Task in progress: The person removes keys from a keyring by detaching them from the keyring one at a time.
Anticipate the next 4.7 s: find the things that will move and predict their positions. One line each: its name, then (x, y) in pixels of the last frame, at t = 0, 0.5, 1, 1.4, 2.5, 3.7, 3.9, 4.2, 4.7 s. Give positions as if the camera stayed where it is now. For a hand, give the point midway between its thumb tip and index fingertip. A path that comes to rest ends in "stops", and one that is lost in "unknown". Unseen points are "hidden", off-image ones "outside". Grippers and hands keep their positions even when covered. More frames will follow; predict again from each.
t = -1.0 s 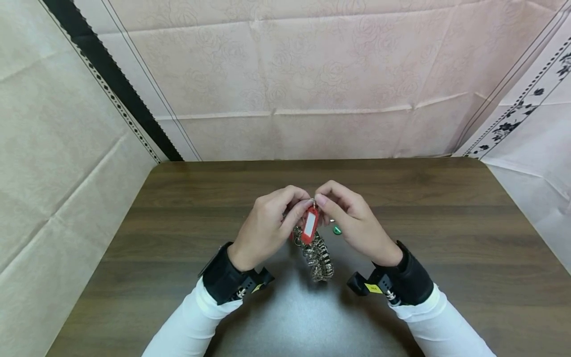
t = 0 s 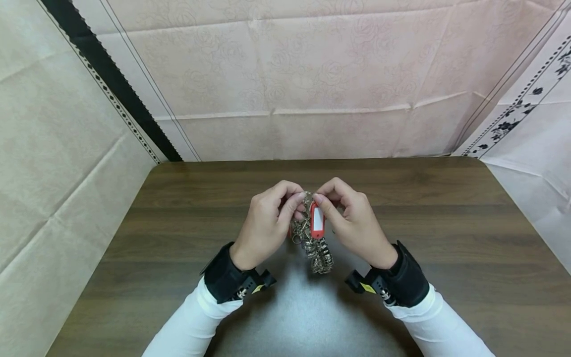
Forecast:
key with red tag and white label: (314, 223) (317, 222) (323, 226) (321, 225) (326, 224) (325, 224) (326, 224) hidden hidden
key with red plastic tag: hidden hidden (291, 233) (288, 235) (291, 230) (290, 233) (290, 233) (290, 239) (286, 244)

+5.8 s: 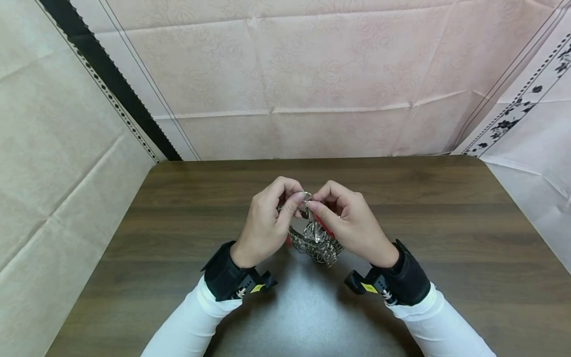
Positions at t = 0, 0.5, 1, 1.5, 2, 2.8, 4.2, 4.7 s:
large metal key organizer with many small rings: (316, 241) (312, 237) (314, 238) (313, 239) (315, 237) (320, 244) (323, 231) (325, 226)
key with red tag and white label: (323, 224) (346, 210) (347, 215) (352, 223) (348, 230) (348, 230) (348, 230) hidden
key with red plastic tag: (288, 241) (282, 238) (285, 239) (284, 240) (285, 239) (293, 241) (291, 229) (290, 227)
right hand: (308, 206) (332, 192) (341, 203) (352, 209) (334, 205) (313, 206) (330, 188) (334, 185)

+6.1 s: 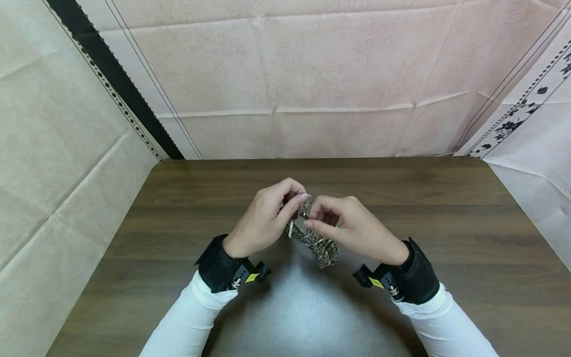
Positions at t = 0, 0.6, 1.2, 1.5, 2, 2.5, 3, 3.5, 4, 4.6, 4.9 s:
key with red plastic tag: (291, 225) (290, 226) (289, 227) (284, 214) (281, 206) (283, 206) (285, 206) (311, 221) (315, 224) (323, 221) (324, 219)
right hand: (307, 223) (312, 205) (311, 205) (312, 204) (311, 207) (309, 205) (310, 205) (312, 205) (312, 205) (316, 200) (316, 197)

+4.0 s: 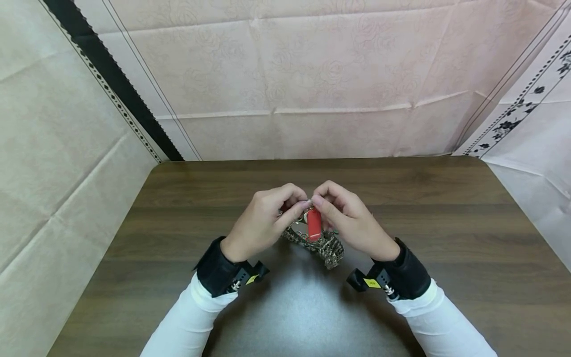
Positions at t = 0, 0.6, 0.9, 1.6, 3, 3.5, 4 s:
key with red plastic tag: (314, 224) (321, 221) (322, 219) (322, 220) (322, 221) (319, 219) (325, 221)

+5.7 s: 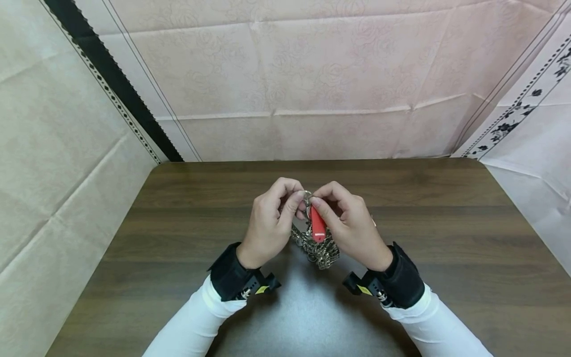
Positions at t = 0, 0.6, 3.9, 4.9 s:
key with red plastic tag: hidden (324, 225) (319, 224) (348, 233)

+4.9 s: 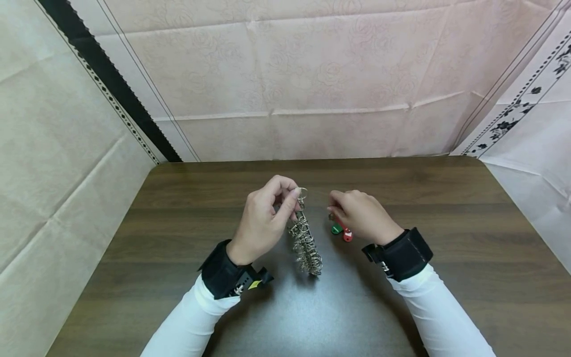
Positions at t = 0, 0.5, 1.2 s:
right hand: (330, 211) (338, 216) (307, 211)

